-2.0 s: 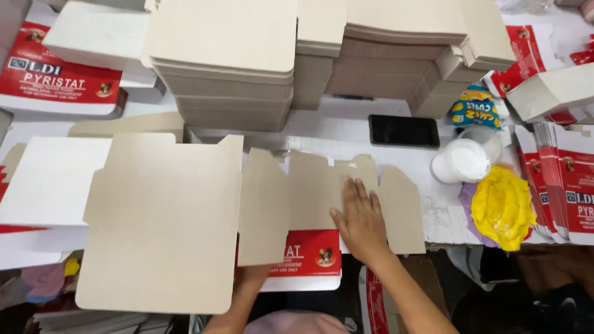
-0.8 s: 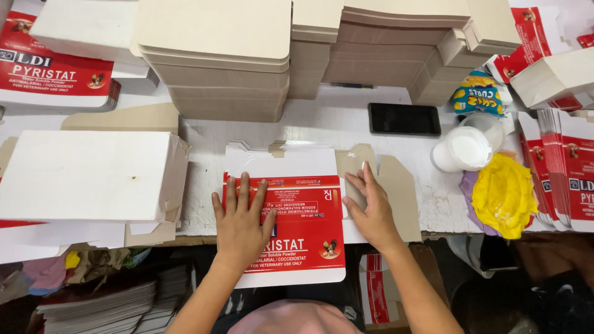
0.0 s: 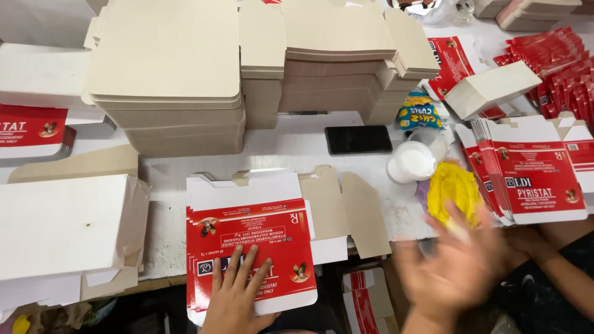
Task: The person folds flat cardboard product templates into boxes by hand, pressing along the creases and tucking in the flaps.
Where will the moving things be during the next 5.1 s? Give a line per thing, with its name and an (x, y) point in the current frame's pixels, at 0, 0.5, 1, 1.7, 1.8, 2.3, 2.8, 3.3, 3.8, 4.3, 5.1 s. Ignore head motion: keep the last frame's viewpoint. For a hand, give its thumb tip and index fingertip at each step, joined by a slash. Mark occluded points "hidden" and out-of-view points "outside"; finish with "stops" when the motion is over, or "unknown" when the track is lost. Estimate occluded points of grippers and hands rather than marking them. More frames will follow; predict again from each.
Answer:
left hand: (276, 317)/(271, 256) (278, 318)/(269, 258) (279, 318)/(269, 258) (280, 318)/(270, 257) (281, 320)/(270, 257) (280, 321)/(267, 259) (283, 314)/(269, 259) (285, 312)/(270, 259) (286, 317)/(269, 259) (239, 266)/(218, 231) (241, 266)/(221, 229)
right hand: (407, 237)/(463, 217) (487, 203)/(563, 175) (441, 172)/(513, 142) (393, 182)/(409, 162) (395, 179)/(413, 158) (415, 185)/(411, 173) (321, 212)/(312, 201) (321, 212)/(313, 205) (363, 213)/(365, 191) (317, 222)/(320, 189) (314, 222)/(316, 194)

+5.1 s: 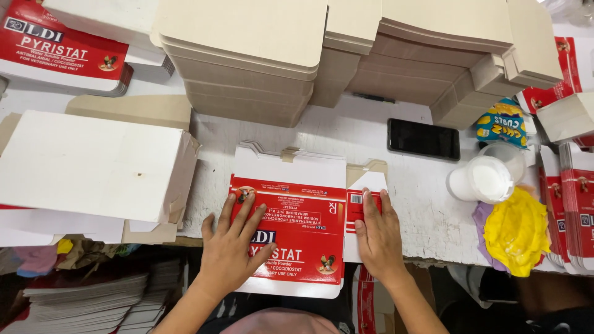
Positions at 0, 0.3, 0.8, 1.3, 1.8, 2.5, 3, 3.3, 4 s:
left hand: (274, 247)/(261, 205) (275, 242)/(262, 203) (354, 238)/(356, 203) (353, 239)/(353, 206) (352, 239)/(352, 206) (351, 239)/(351, 205) (353, 239)/(353, 205) (353, 240)/(352, 204) (341, 261)/(331, 240)
right hand: (357, 222)/(367, 192) (359, 220)/(368, 190) (372, 216)/(394, 186) (476, 208)/(480, 199) (468, 208)/(485, 208) (494, 261)/(499, 267) (494, 259)/(535, 268) (378, 212)/(407, 184) (365, 205)/(383, 177)

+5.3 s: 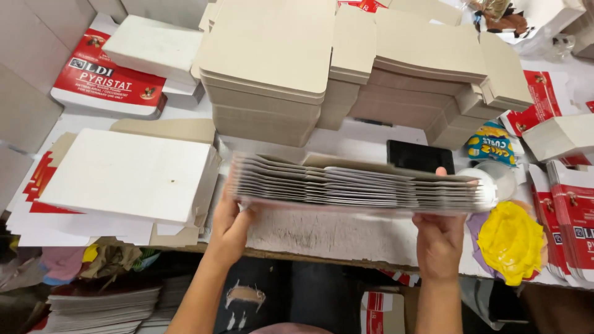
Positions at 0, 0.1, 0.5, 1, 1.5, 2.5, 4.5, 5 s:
stack of folded red Pyristat cartons: (348, 186) (350, 181) (338, 179) (317, 214) (308, 223) (308, 219) hidden hidden
large white wrapped block: (132, 176) (132, 176) (132, 176) (132, 176) (132, 176) (132, 176) (132, 176) (125, 166)
left hand: (248, 210)/(239, 164) (257, 195)/(243, 149) (258, 168)/(258, 161) (260, 183)/(247, 176) (287, 215)/(265, 179) (346, 260)/(343, 207) unknown
right hand: (417, 218)/(449, 175) (417, 209)/(461, 168) (412, 195)/(450, 162) (394, 200)/(417, 174) (383, 204)/(402, 186) (378, 204)/(403, 183) (161, 230)/(161, 149) (130, 211)/(109, 123)

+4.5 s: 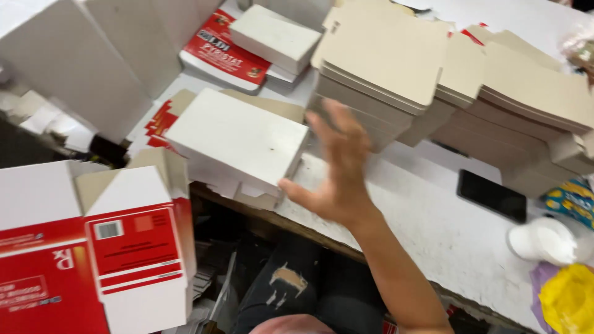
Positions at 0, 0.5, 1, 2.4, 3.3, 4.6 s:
large white wrapped block: (238, 141) (238, 129) (326, 194) (246, 121) stops
red Pyristat carton template: hidden hidden hidden hidden (348, 172) (366, 227)
right hand: (282, 185)/(314, 117) (234, 167)/(236, 91) (325, 216)/(364, 147) (294, 152)/(301, 112) (403, 217)/(404, 205) (401, 232)/(424, 205)

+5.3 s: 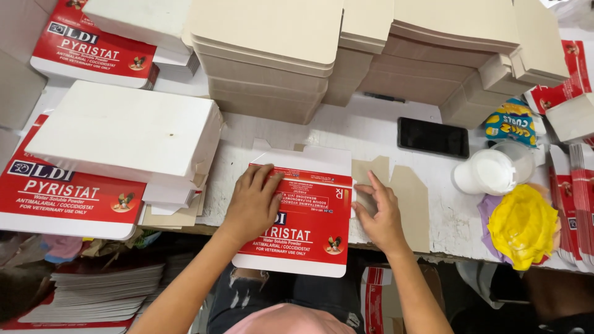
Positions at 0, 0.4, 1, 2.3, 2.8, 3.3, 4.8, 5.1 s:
left hand: (278, 196)/(278, 173) (311, 277)/(313, 219) (310, 279)/(307, 229) (315, 274)/(313, 229) (315, 274)/(312, 228) (316, 274)/(312, 227) (284, 225)/(264, 183) (285, 223)/(264, 182)
right hand: (350, 206)/(367, 171) (358, 201)/(376, 167) (460, 189)/(482, 178) (365, 201)/(359, 187) (362, 194)/(354, 183) (367, 232)/(356, 219) (364, 211)/(380, 182) (363, 212)/(378, 182)

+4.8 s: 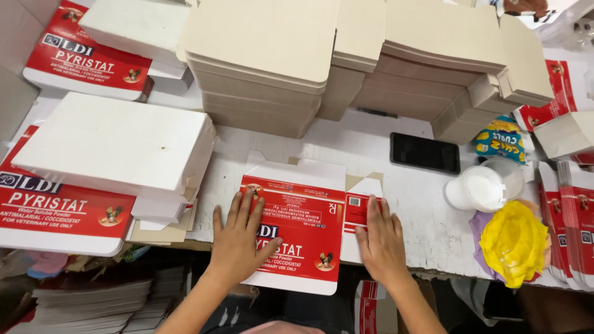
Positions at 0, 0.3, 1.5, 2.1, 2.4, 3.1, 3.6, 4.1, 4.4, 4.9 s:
red Pyristat carton template: (304, 225) (305, 222) (302, 223) (299, 222) (301, 221) (300, 222) (296, 233) (310, 262) (310, 262) hidden
red Pyristat carton template: hidden hidden hidden hidden hidden (355, 21) (268, 123) (251, 202) (259, 211) (309, 223)
left hand: (278, 240)/(258, 198) (278, 239)/(258, 197) (279, 238)/(258, 197) (347, 207)/(331, 184) (349, 241)/(351, 207) (349, 236)/(349, 206) (338, 225)/(340, 208) (288, 204)/(280, 174) (285, 216)/(285, 181) (281, 232)/(276, 196)
right hand: (358, 226)/(374, 197) (357, 227)/(372, 196) (358, 225)/(372, 195) (356, 226)/(371, 196) (358, 222)/(375, 188) (418, 52)/(425, 2) (410, 164)/(432, 136) (342, 234)/(364, 207) (343, 233)/(371, 202) (366, 221)/(390, 188)

